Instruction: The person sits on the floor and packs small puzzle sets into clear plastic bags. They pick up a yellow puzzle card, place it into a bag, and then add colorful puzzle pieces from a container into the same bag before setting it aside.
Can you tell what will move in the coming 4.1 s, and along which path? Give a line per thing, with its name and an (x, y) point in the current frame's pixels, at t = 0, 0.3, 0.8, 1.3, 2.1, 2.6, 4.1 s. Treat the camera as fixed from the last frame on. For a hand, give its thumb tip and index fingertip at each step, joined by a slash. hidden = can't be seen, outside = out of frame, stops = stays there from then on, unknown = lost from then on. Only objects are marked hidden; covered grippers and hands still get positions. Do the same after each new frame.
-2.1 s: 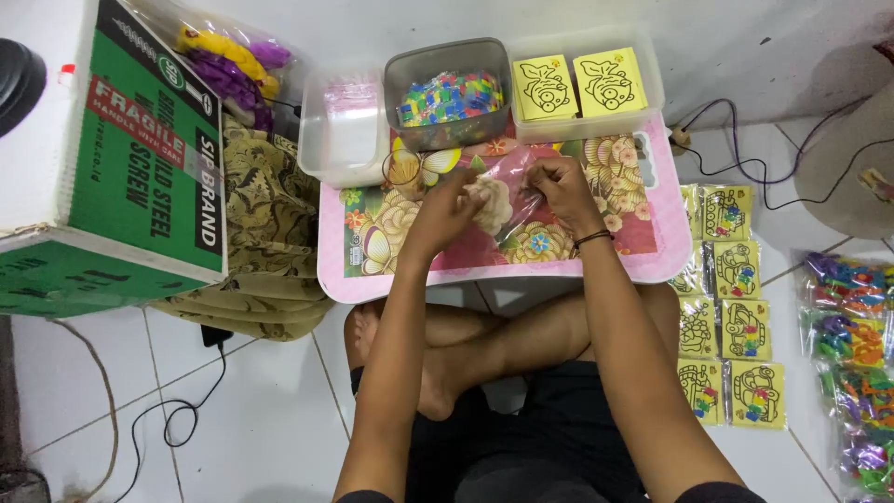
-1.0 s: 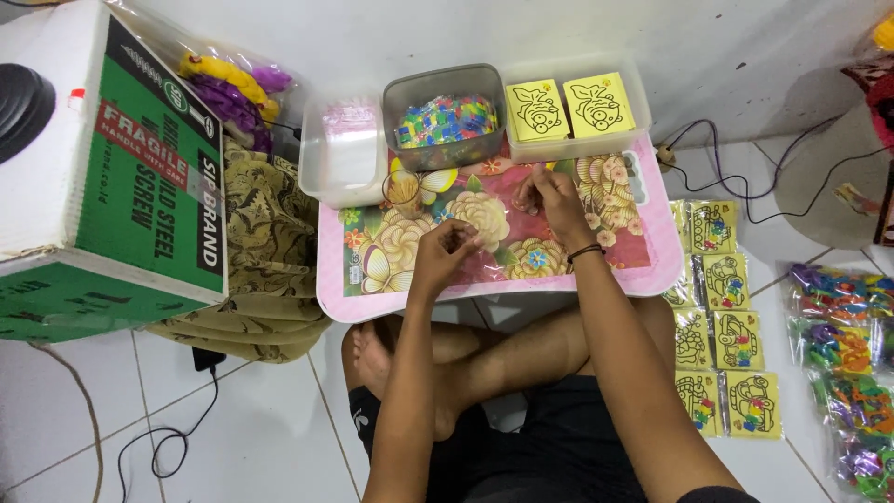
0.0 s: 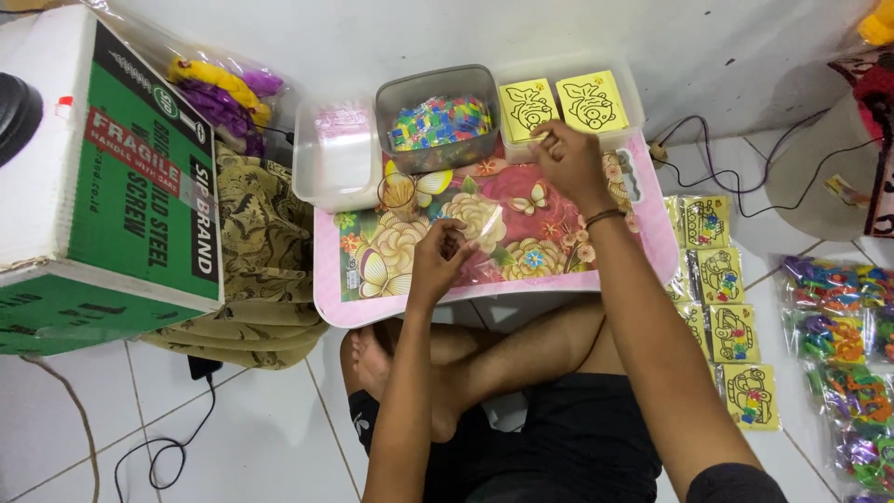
yellow fish picture card: (529, 109) (529, 109) (529, 109) (523, 110) (549, 107) (541, 182) (512, 216)
right hand: (537, 146)/(532, 131) (539, 124)/(556, 116) (543, 123)/(555, 132) (535, 133)/(561, 129) (579, 113)/(591, 103) (571, 167)/(568, 167) (537, 198)/(541, 182)

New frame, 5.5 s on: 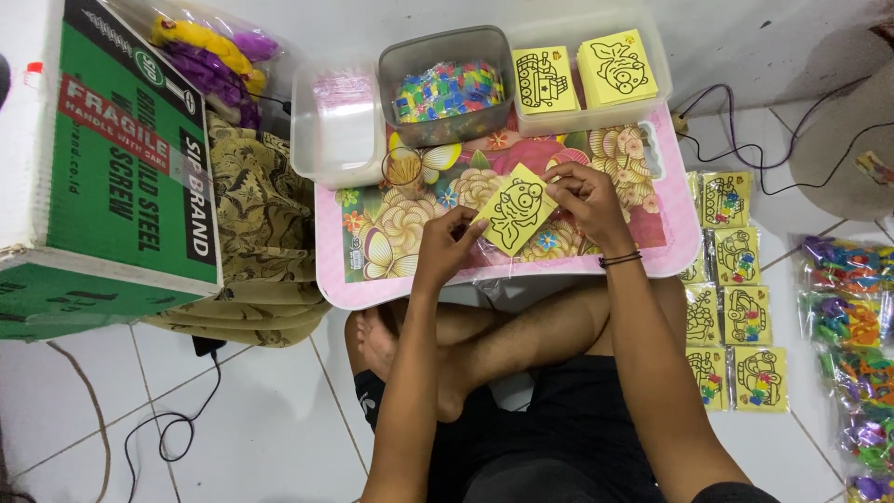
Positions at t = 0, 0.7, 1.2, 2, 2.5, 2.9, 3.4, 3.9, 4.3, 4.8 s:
clear plastic bag: (506, 224) (498, 232) (506, 204) (508, 193) (504, 192) (502, 198) (502, 193) (495, 195) (485, 212) (482, 214)
yellow fish picture card: (515, 210) (504, 225) (517, 195) (495, 196) (491, 197) (487, 201) (486, 197) (483, 199) (480, 215) (477, 217)
left hand: (487, 223)/(484, 225) (487, 224)/(485, 226) (466, 210)/(470, 196) (475, 215)/(473, 208) (473, 214)/(470, 203) (462, 210)/(465, 197) (460, 206)/(464, 195) (458, 208)/(463, 197) (457, 213)/(459, 201) (458, 213)/(462, 209)
right hand: (549, 191)/(547, 179) (531, 220)/(532, 197) (552, 183)/(557, 173) (542, 195)/(536, 184) (539, 197)/(534, 191) (542, 198)/(535, 199) (558, 167)/(553, 193) (593, 122)/(575, 136) (433, 163)/(421, 166) (411, 195)/(409, 188)

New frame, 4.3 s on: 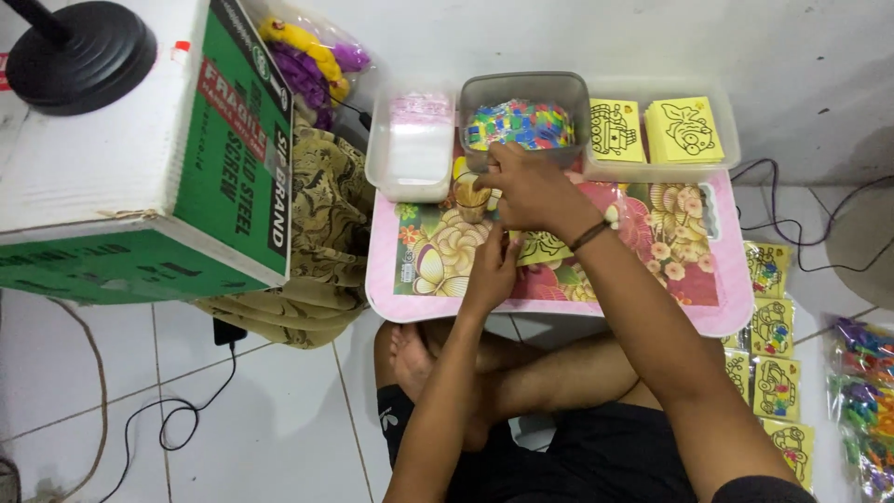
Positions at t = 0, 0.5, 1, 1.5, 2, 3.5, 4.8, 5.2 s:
clear plastic bag: (548, 243) (546, 245) (549, 247) (562, 236) stops
thin wooden stick: hidden hidden hidden (513, 165) (683, 200) (578, 244) hidden hidden
right hand: (507, 190)/(495, 191) (477, 216)/(474, 210) (477, 207)/(480, 206) (519, 183)/(523, 180) (666, 199)/(670, 190) (572, 258)/(569, 249) (616, 226)/(573, 219) (643, 235)/(588, 216)

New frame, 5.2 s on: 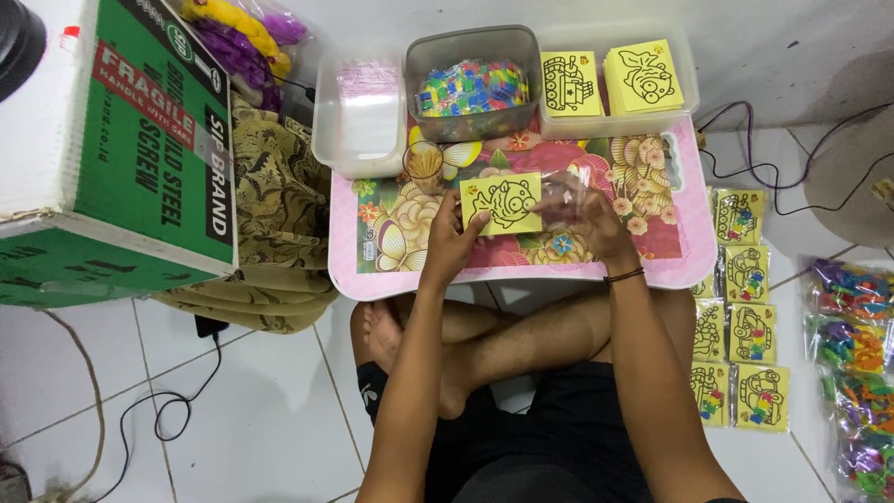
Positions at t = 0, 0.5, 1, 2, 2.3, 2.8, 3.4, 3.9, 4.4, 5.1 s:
small packet of colorful pieces: hidden hidden hidden (480, 88) (561, 117) (596, 183) (559, 184) (519, 200) (503, 203) (490, 203)
right hand: (595, 194)/(545, 179) (605, 165)/(590, 174) (470, 147)/(416, 128) (479, 101)/(480, 88) (576, 124)/(594, 136) (581, 191)/(602, 167) (540, 193)/(558, 153) (508, 212)/(518, 173) (515, 202)/(517, 194) (516, 202)/(519, 194)

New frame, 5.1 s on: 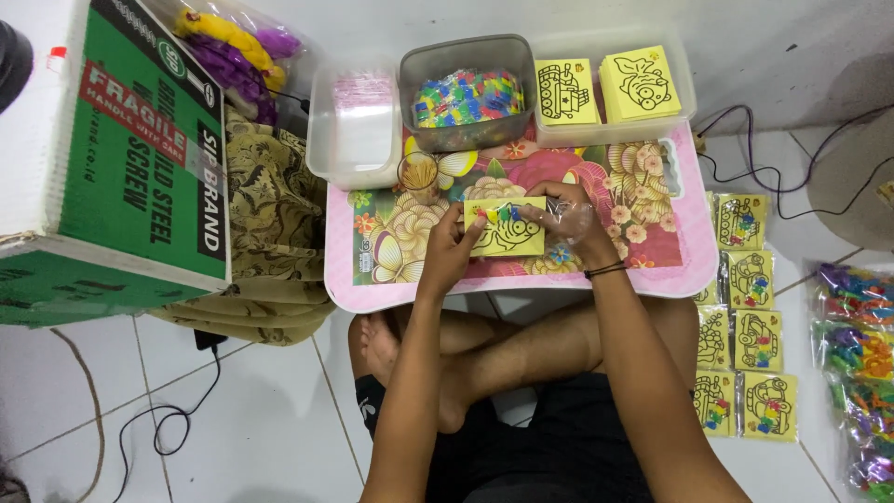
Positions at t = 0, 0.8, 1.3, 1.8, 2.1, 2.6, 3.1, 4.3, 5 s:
clear plastic bag: (520, 225) (521, 225) (508, 201) (543, 203) (530, 222) (526, 226) (514, 216) (510, 211) (501, 191)
yellow fish picture card: (504, 226) (503, 226) (491, 207) (540, 214) (534, 234) (533, 237) (518, 223) (514, 219) (509, 196)
small packet of colorful pieces: (493, 214) (495, 212) (480, 199) (543, 229) (542, 245) (543, 247) (529, 232) (520, 228) (511, 217)
left hand: (481, 220)/(483, 214) (480, 218)/(482, 209) (464, 207)/(465, 200) (479, 211)/(495, 208) (487, 222)/(477, 193) (498, 233)/(479, 189) (484, 222)/(467, 187) (486, 223)/(472, 183) (475, 218)/(456, 181)
right hand: (519, 212)/(522, 203) (522, 203)/(521, 194) (553, 203)/(568, 155) (576, 177)/(620, 142) (548, 190)/(582, 146) (539, 195)/(561, 156) (546, 216)/(551, 162) (526, 219)/(541, 165) (536, 206)/(543, 166)

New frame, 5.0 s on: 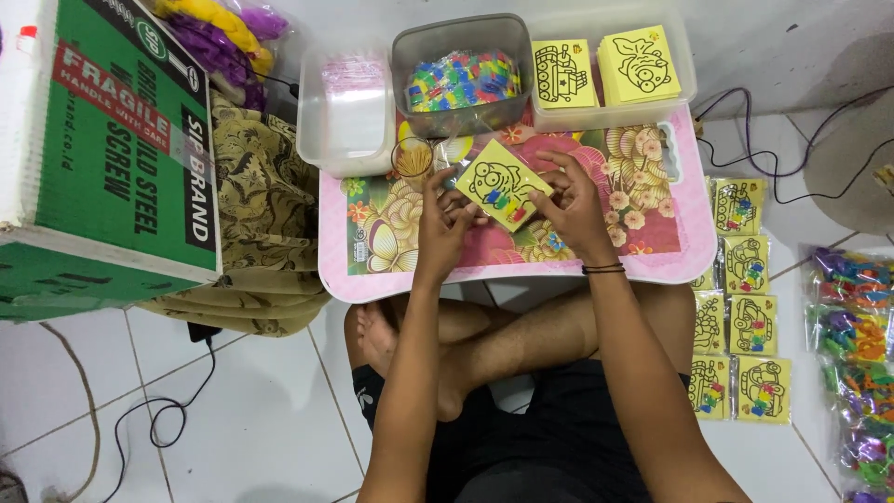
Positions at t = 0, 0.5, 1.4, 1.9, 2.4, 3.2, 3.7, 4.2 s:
clear plastic bag: (496, 179) (497, 177) (503, 178) (503, 190) (505, 213) stops
yellow fish picture card: (504, 184) (506, 183) (504, 183) (505, 198) (506, 224) stops
small packet of colorful pieces: (506, 205) (504, 203) (493, 203) (493, 219) (488, 237) (487, 235) (490, 235) (495, 232)
left hand: (470, 207)/(450, 169) (471, 207)/(447, 165) (475, 207)/(452, 165) (478, 213)/(468, 169) (481, 217)/(480, 179) (480, 215)/(474, 174) (480, 217)/(470, 178) (476, 205)/(463, 177)
right hand: (531, 194)/(539, 153) (534, 187)/(543, 151) (522, 203)/(535, 150) (525, 202)/(530, 152) (529, 200)/(530, 170) (527, 189)/(525, 172) (524, 187)/(520, 172) (529, 187)/(537, 197)

